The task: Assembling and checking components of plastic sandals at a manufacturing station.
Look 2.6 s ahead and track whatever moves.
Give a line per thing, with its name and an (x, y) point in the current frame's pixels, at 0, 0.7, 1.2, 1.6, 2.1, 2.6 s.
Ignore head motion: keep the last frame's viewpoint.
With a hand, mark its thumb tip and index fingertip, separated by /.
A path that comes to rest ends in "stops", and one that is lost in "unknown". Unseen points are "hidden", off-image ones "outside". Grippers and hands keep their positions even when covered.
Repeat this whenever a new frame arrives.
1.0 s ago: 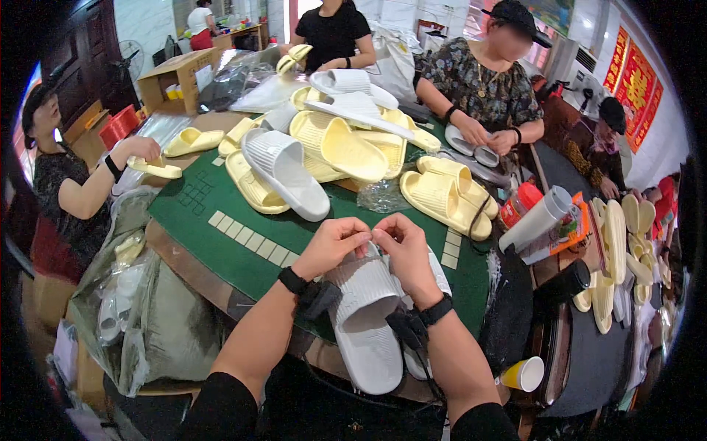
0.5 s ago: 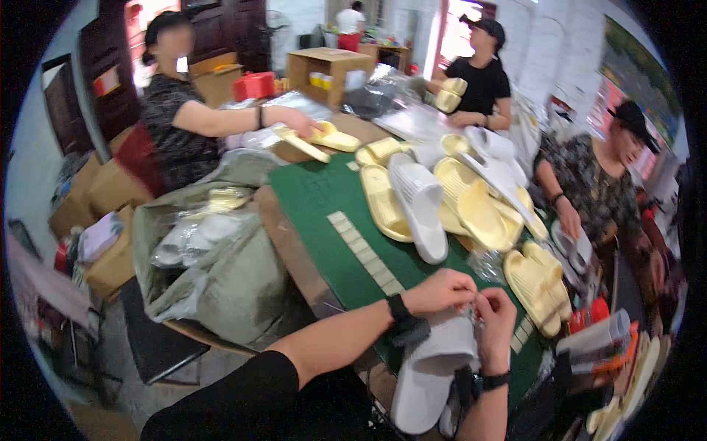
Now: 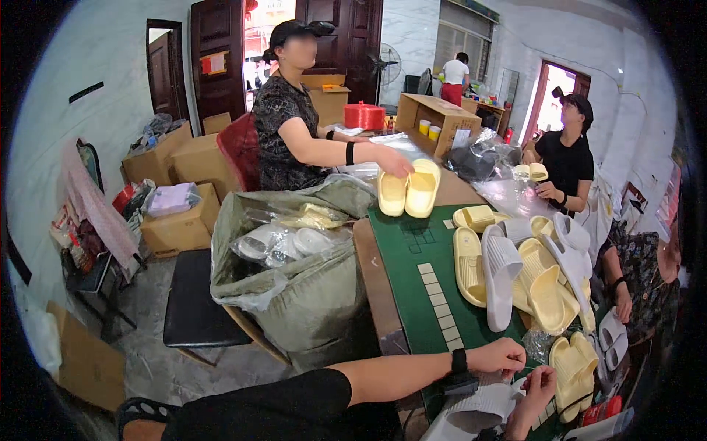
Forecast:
right hand: (538, 368)/(537, 371) (540, 366)/(539, 371) (535, 368)/(535, 372) (532, 373)/(533, 374) (522, 369)/(521, 370) (524, 367)/(523, 368)

